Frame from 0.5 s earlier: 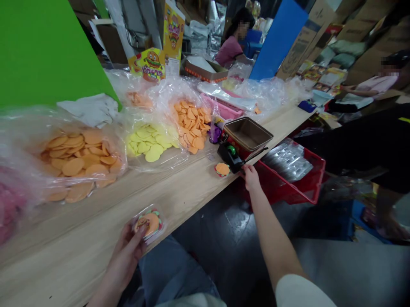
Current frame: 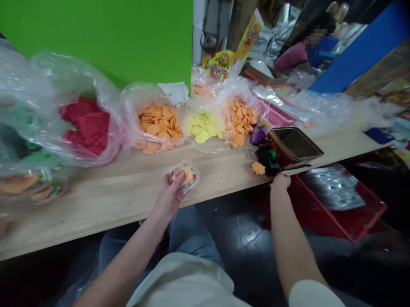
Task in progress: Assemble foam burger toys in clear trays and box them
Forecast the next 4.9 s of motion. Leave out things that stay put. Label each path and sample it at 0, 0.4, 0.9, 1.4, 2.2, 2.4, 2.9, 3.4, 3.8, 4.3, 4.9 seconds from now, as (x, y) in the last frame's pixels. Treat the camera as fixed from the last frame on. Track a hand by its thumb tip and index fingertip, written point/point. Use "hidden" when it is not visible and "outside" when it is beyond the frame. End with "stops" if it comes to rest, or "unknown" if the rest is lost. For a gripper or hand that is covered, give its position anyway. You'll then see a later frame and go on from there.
foam burger in clear clamshell tray: (184, 177) (173, 178) (163, 182) (166, 183) (160, 185) (161, 188) (133, 184) (109, 181) stops
foam burger in clear clamshell tray: (258, 168) (258, 168) (258, 168) (258, 168) (258, 168) (258, 168) (258, 168) (238, 172) (194, 188) stops
left hand: (185, 176)/(180, 171) (162, 183)/(160, 174) (149, 185)/(149, 177) (150, 188)/(149, 179) (146, 194)/(138, 183) (146, 194)/(141, 183) unknown
right hand: (278, 164)/(277, 164) (275, 160)/(277, 160) (172, 203)/(181, 175) (169, 199)/(178, 178) (164, 200)/(163, 203) (165, 201)/(166, 202) (213, 182)/(211, 181) (236, 151)/(236, 152) (198, 162)/(197, 161) (208, 197)/(202, 184) (208, 164)/(205, 161)

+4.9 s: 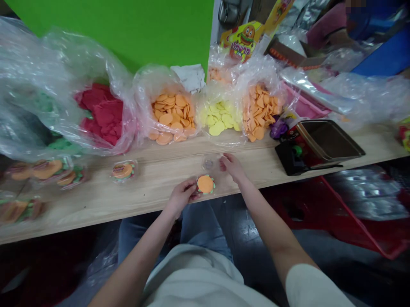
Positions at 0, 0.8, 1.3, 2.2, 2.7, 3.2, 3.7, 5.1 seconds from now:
foam burger in clear clamshell tray: (205, 184) (206, 191) (187, 258) (183, 261) (174, 285) (172, 266) (173, 286) (175, 281)
left hand: (198, 188)/(199, 183) (198, 190)/(199, 188) (179, 247)/(181, 252) (168, 252)/(173, 253) (173, 263)/(177, 267) (154, 258)/(158, 259) (156, 281)/(166, 278) (174, 262)/(176, 268)
right hand: (224, 160)/(219, 156) (217, 198)/(212, 184) (196, 252)/(197, 247) (193, 246)/(196, 252) (184, 271)/(185, 273) (186, 258)/(186, 260) (185, 278)/(192, 282) (182, 266)/(185, 270)

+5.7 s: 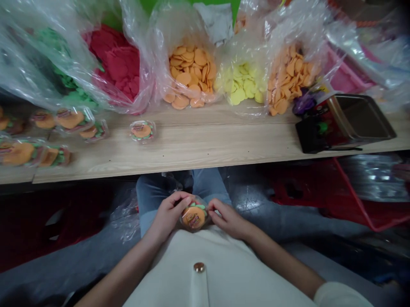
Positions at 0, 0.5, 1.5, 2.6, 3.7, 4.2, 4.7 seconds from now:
foam burger in clear clamshell tray: (193, 216) (204, 218) (202, 211) (195, 212) (197, 213) (200, 212) (193, 212)
left hand: (192, 199)/(194, 200) (203, 202)/(202, 201) (196, 202)/(197, 202) (191, 201)/(194, 199) (196, 200)/(196, 201) (194, 202)/(195, 199) (187, 198)/(188, 201)
right hand: (211, 215)/(211, 216) (208, 202)/(213, 202) (210, 202)/(213, 206) (203, 201)/(207, 204) (203, 200)/(209, 203) (208, 199)/(212, 205) (202, 205)/(207, 206)

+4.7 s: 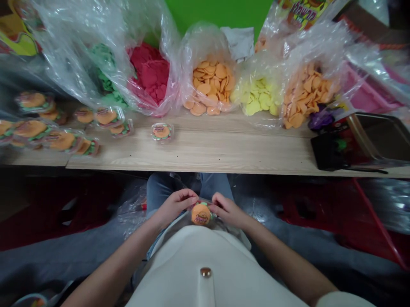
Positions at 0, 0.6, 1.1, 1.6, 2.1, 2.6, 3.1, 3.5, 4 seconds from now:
foam burger in clear clamshell tray: (201, 213) (205, 207) (219, 159) (239, 153) (242, 155) (234, 147) (238, 148) (230, 146) (226, 148)
left hand: (197, 199)/(197, 201) (205, 195)/(208, 190) (215, 157)/(211, 155) (241, 154)/(236, 148) (241, 153)/(235, 150) (229, 143)/(230, 141) (234, 141)/(235, 138) (223, 139)/(225, 137) (221, 140)/(223, 137)
right hand: (210, 208)/(214, 210) (213, 192)/(217, 198) (221, 171)/(217, 176) (337, 161)/(328, 163) (349, 163)/(350, 167) (356, 172)/(349, 175) (265, 159)/(266, 142) (244, 159)/(248, 141) (236, 159)/(241, 142)

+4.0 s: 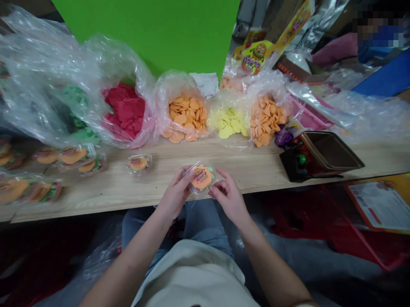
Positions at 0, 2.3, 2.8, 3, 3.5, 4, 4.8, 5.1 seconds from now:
foam burger in clear clamshell tray: (202, 177) hidden (188, 164) (261, 166) (196, 151) (188, 149) (239, 155) (233, 167)
cardboard display box with yellow print: hidden hidden hidden (176, 149) (185, 164) (173, 160) (176, 153) (176, 153)
clear plastic compartment insert: hidden hidden (46, 111) (198, 170) (191, 177) (191, 177) (189, 171) (189, 172)
right hand: (212, 187)/(217, 169) (151, 158)/(144, 142) (191, 172)/(193, 154) (249, 168)/(271, 153) (202, 157)/(192, 150) (199, 155)/(193, 148) (238, 160)/(241, 144) (229, 175)/(229, 162)

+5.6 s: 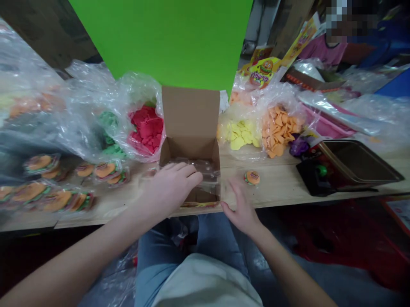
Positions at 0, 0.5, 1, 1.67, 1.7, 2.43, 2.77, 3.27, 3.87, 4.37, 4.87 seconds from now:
foam burger in clear clamshell tray: (252, 177) (252, 177) (249, 179) (247, 178) (248, 178) (219, 140) (209, 149) (214, 145) (212, 148) (212, 161) (207, 160)
cardboard display box with yellow print: (190, 166) (190, 166) (190, 166) (190, 166) (190, 166) (198, 168) (191, 172) (189, 173) (189, 169) (179, 174) (170, 181)
clear plastic compartment insert: (192, 177) (193, 143) (203, 166) (207, 178) (207, 177) (201, 180) stops
right hand: (226, 201)/(229, 180) (206, 180)/(198, 160) (246, 184)/(248, 167) (245, 182)/(246, 168) (245, 182)/(246, 168) (217, 154)/(214, 135) (211, 161)/(203, 145) (211, 158)/(208, 139) (215, 157)/(207, 146) (212, 167)/(209, 158) (212, 166)/(205, 161)

